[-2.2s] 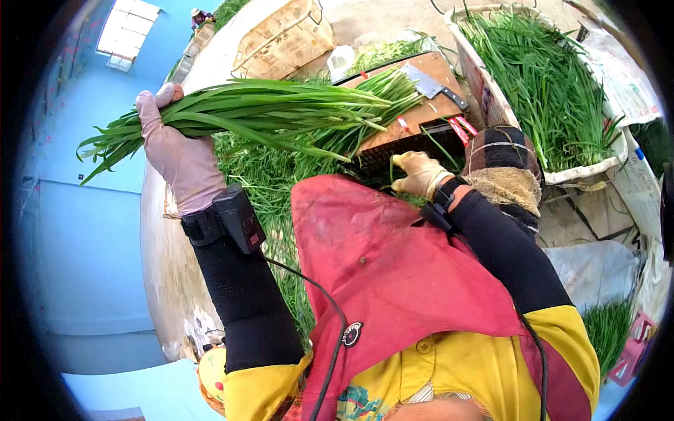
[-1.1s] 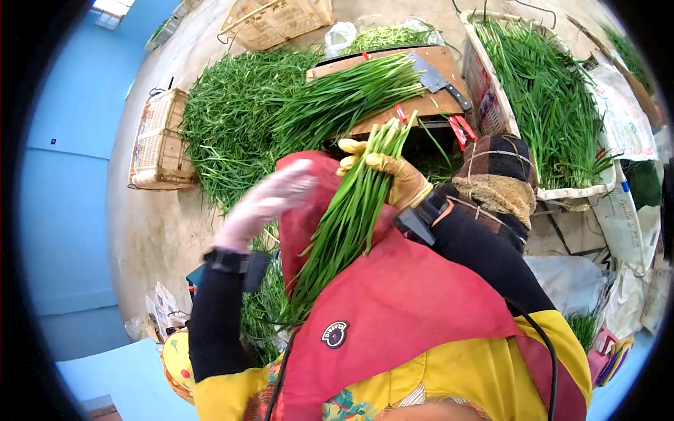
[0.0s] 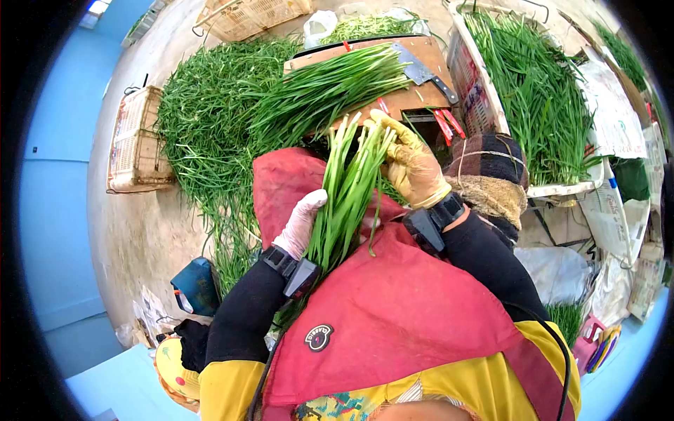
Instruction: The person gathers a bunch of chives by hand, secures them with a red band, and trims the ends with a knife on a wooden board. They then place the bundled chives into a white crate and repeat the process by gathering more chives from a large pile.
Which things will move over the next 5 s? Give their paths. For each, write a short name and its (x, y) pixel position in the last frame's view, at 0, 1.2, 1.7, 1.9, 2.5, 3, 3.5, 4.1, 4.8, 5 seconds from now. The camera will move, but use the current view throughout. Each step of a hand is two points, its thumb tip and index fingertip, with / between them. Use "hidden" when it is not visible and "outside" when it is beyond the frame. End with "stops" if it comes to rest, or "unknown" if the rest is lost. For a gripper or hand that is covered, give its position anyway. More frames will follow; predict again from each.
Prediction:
bunch of green chives: (342, 205) (338, 176) (363, 181) (372, 185) (368, 183) (335, 181) (333, 197) (325, 191) (320, 198) (321, 197)
left hand: (324, 189)/(358, 183) (342, 208)/(344, 184) (363, 219)/(371, 201) (369, 221)/(375, 202) (364, 218)/(368, 203) (334, 182)/(352, 176) (320, 180)/(351, 180) (330, 202)/(334, 177) (306, 188)/(332, 182) (306, 188)/(333, 184)
right hand: (392, 142)/(378, 113) (399, 158)/(399, 133) (382, 136)/(378, 124) (384, 143)/(382, 145) (389, 129)/(391, 131) (419, 112)/(398, 115) (386, 113)/(389, 100) (402, 119)/(400, 127) (377, 164)/(382, 162) (396, 156)/(403, 158)

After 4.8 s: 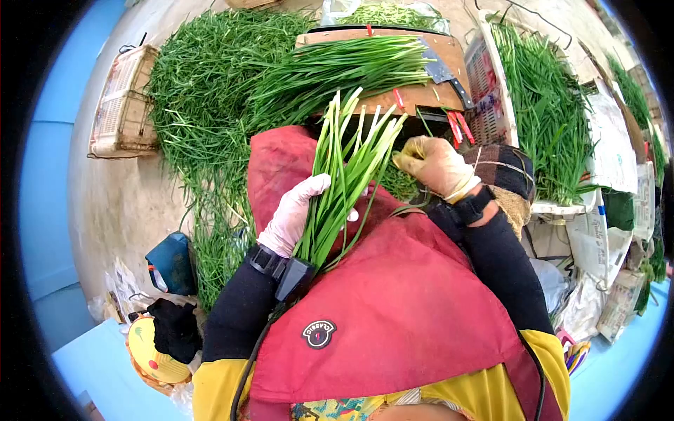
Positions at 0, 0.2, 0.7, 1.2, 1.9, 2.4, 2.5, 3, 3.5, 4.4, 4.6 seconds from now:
bunch of green chives: (337, 189) (338, 188) (352, 193) (355, 197) (330, 186) (342, 198) (341, 194) (370, 198) (351, 216) (363, 183) (370, 166)
left hand: (324, 176)/(351, 173) (323, 176)/(351, 175) (338, 178)/(363, 182) (344, 180)/(364, 185) (304, 172)/(345, 171) (336, 187)/(368, 180) (333, 178)/(365, 173) (367, 168)/(401, 204) (396, 141)/(389, 136) (191, 307)/(193, 311) (189, 236)/(172, 212)
right hand: (398, 159)/(401, 158) (418, 155)/(422, 157) (391, 129)/(383, 114) (386, 145)/(381, 139) (450, 154)/(444, 134) (421, 71)/(391, 65) (440, 93)/(419, 84) (393, 164)/(353, 129) (380, 160)/(374, 145) (459, 105)/(440, 88) (487, 105)/(472, 88)

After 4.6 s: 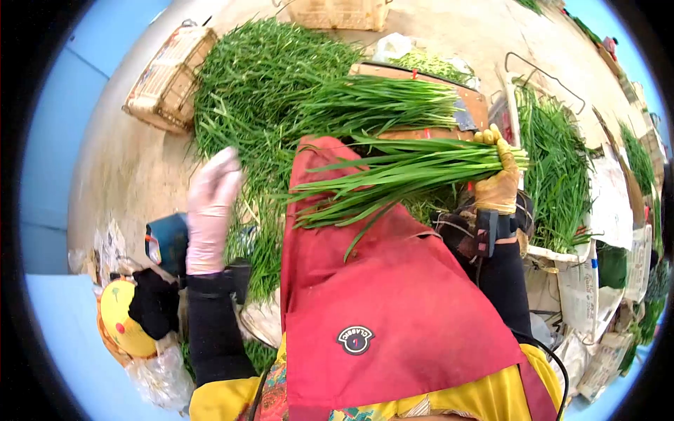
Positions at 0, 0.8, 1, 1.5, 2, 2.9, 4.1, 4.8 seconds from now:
bunch of green chives: (405, 174) (412, 84) (411, 88) (401, 87) (394, 89) (383, 87) (390, 96) (385, 98)
red twist band: (427, 134) (427, 134) (427, 134) (429, 142) (425, 122) (422, 105) stops
left hand: (240, 183)/(230, 158) (414, 80)/(425, 57) (422, 94)/(425, 70) (424, 104)/(426, 68) (414, 106)/(423, 68) (430, 95)/(418, 74) (426, 104)/(423, 83) (419, 105)/(422, 93)
right hand: (501, 139)/(492, 126) (511, 99)/(500, 94) (501, 98)/(491, 96) (432, 146)/(431, 121) (423, 127)/(421, 128) (414, 72)/(413, 73) (427, 109)/(431, 108) (422, 96)/(419, 93)

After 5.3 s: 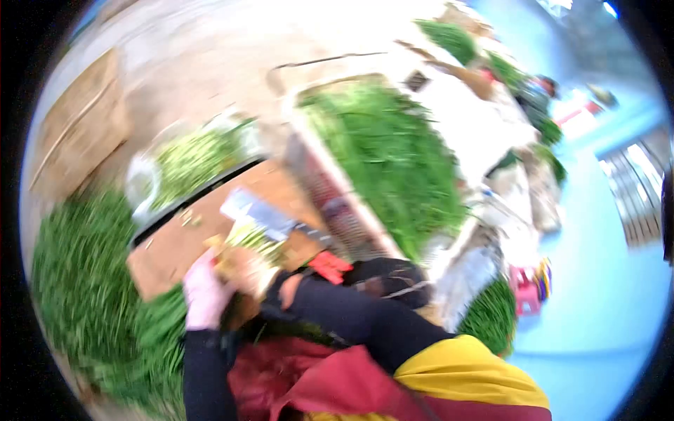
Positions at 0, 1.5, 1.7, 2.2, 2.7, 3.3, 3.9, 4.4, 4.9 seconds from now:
cleaver with black handle: (269, 218) (267, 215) (266, 214) (269, 217) (252, 220) (259, 231) (254, 238) stops
red twist band: (218, 260) (213, 273) (212, 269) (209, 271) (208, 272) (214, 275) (218, 277) stops
left hand: (238, 273)/(220, 254) (232, 276)/(207, 264) (233, 278)/(206, 262) (231, 281)/(199, 255) (230, 284)/(189, 246) (231, 284)/(199, 257) (234, 285)/(197, 252) stops
right hand: (219, 268)/(214, 260) (303, 234)/(303, 213) (300, 229)/(298, 213) (289, 246)/(284, 235) (279, 251)/(274, 237) (268, 221)/(260, 204) (237, 221)/(231, 218) (237, 236)/(229, 231) (237, 220)/(229, 214)

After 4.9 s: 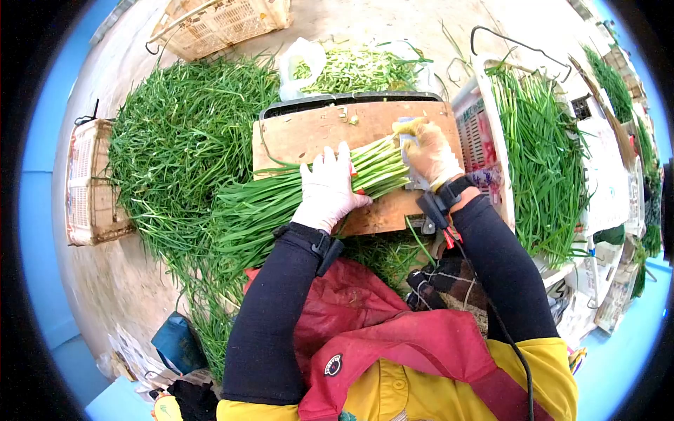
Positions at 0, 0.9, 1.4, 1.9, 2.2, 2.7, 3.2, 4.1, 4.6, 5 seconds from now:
bunch of green chives: (314, 189) (312, 191) (308, 193) (302, 196) (296, 200) (299, 200) (300, 203) (292, 200) (303, 202) (302, 200)
red twist band: (356, 184) (356, 181) (354, 176) (351, 187) (349, 175) (343, 180) (347, 180) (353, 180) (345, 182) (347, 181)
left hand: (365, 200)/(343, 142) (365, 198)/(344, 147) (354, 182)/(344, 150) (359, 188)/(341, 148) (356, 198)/(327, 163) (357, 199)/(339, 151) (343, 199)/(343, 155) (354, 200)/(343, 171) (358, 198)/(348, 161) (359, 193)/(348, 162)
right hand: (402, 138)/(395, 129) (401, 136)/(396, 127) (348, 195)/(342, 188) (350, 176)/(352, 167) (353, 181)/(353, 175) (345, 192)/(343, 188) (352, 200)/(352, 192) (346, 186)/(342, 179) stops

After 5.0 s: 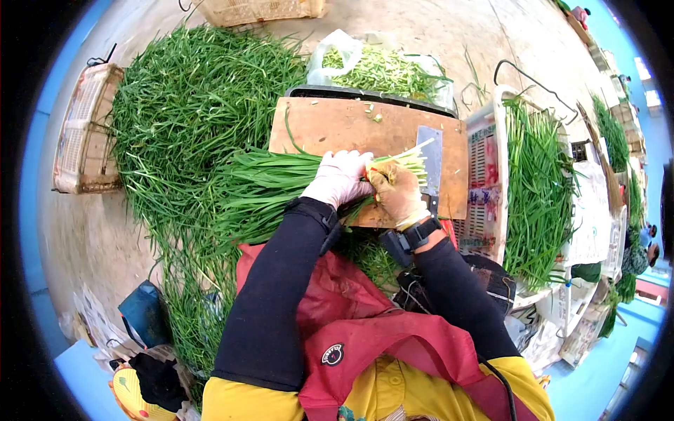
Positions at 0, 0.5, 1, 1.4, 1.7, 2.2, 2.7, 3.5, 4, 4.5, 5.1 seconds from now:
bunch of green chives: (318, 182) (331, 181) (330, 175) (326, 172) (327, 172) (329, 177) (328, 181) (309, 177) (318, 174) (322, 174) (337, 175)
red twist band: (368, 172) (374, 177) (373, 169) (370, 167) (370, 162) (374, 164) (377, 167) (376, 174) (384, 153) (380, 181) (376, 172)
left hand: (376, 186)/(370, 154) (369, 177)/(371, 169) (369, 158)/(370, 157) (369, 150)/(369, 151) (370, 152)/(370, 154) (382, 155)/(380, 149) (361, 185)/(379, 170) (374, 162)/(374, 158) (386, 155)/(381, 148) (375, 185)/(380, 175) (369, 142)/(362, 131)
right hand: (369, 173)/(368, 170) (377, 176)/(375, 172) (377, 179)/(377, 168) (376, 167)/(372, 157) (376, 174)/(371, 168) (367, 186)/(361, 179) (386, 196)/(373, 187) (381, 141)/(385, 140) (382, 176)/(379, 172) (379, 151)/(383, 146) (386, 204)/(386, 203)

